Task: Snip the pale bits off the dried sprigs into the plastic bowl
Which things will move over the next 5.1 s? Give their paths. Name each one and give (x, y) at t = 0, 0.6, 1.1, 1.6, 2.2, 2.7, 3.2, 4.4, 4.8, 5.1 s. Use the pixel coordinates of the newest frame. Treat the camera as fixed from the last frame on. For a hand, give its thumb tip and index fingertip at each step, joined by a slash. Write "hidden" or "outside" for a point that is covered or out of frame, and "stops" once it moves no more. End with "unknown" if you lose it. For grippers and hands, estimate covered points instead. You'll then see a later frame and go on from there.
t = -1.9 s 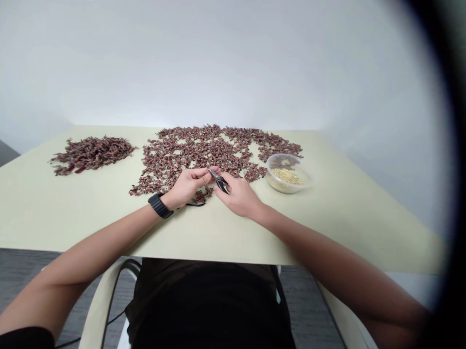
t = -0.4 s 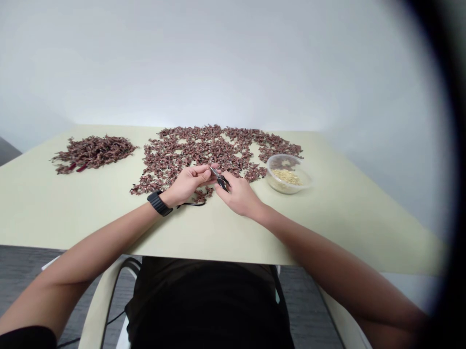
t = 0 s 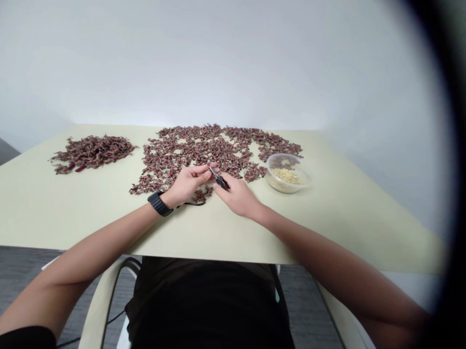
left hand: (214, 174)/(220, 168) (207, 171)/(214, 161) (212, 173)/(220, 169) (213, 174)/(220, 170) (203, 176)/(217, 166) (212, 173)/(220, 169) (212, 172)/(220, 168) (209, 177)/(216, 166) (207, 177)/(217, 164) (211, 175)/(217, 172)
right hand: (216, 185)/(217, 186) (219, 179)/(224, 187) (218, 184)/(221, 183) (216, 186)/(217, 184) (219, 179)/(221, 190) (218, 186)/(220, 181) (219, 185)/(218, 176) (213, 183)/(217, 191) (220, 178)/(222, 188) (218, 185)/(222, 186)

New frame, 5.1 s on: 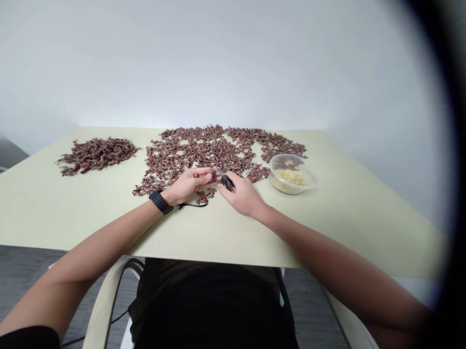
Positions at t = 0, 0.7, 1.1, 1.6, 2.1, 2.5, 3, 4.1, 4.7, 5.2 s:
left hand: (213, 176)/(219, 173) (213, 175)/(222, 170) (214, 176)/(222, 172) (211, 177)/(219, 168) (206, 173)/(216, 162) (214, 175)/(219, 175) (215, 174)/(223, 170) (211, 174)/(216, 165) (214, 175)/(220, 171) (213, 175)/(219, 171)

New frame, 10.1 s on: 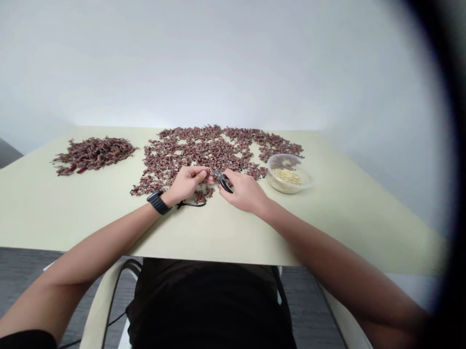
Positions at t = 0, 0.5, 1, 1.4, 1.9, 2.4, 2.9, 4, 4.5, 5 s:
left hand: (210, 172)/(213, 177) (209, 171)/(213, 179) (208, 170)/(211, 179) (211, 175)/(211, 177) (208, 176)/(207, 174) (206, 174)/(205, 171) (210, 177)/(208, 177) stops
right hand: (223, 186)/(227, 183) (223, 187)/(227, 183) (223, 188)/(227, 184) (221, 186)/(227, 184) (215, 186)/(219, 190) (219, 187)/(226, 187) (221, 187)/(224, 184) (217, 186)/(223, 192) (221, 187)/(227, 187) (221, 188)/(225, 187)

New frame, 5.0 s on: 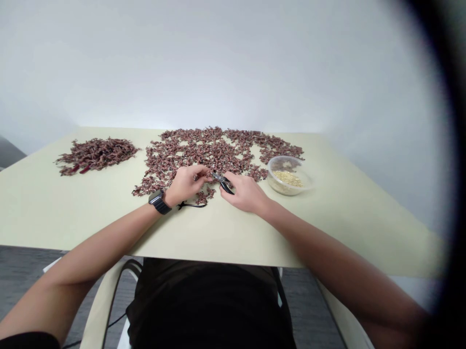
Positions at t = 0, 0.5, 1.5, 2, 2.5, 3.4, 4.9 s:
left hand: (206, 177)/(209, 178) (204, 175)/(208, 174) (210, 179)/(207, 181) (211, 180)/(208, 182) (204, 177)/(209, 176) (215, 183)/(210, 183) (211, 172)/(206, 174)

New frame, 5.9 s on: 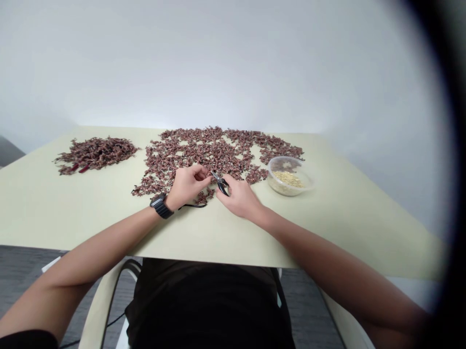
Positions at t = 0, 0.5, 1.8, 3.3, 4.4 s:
left hand: (211, 178)/(208, 178) (213, 174)/(216, 172) (214, 176)/(212, 175) stops

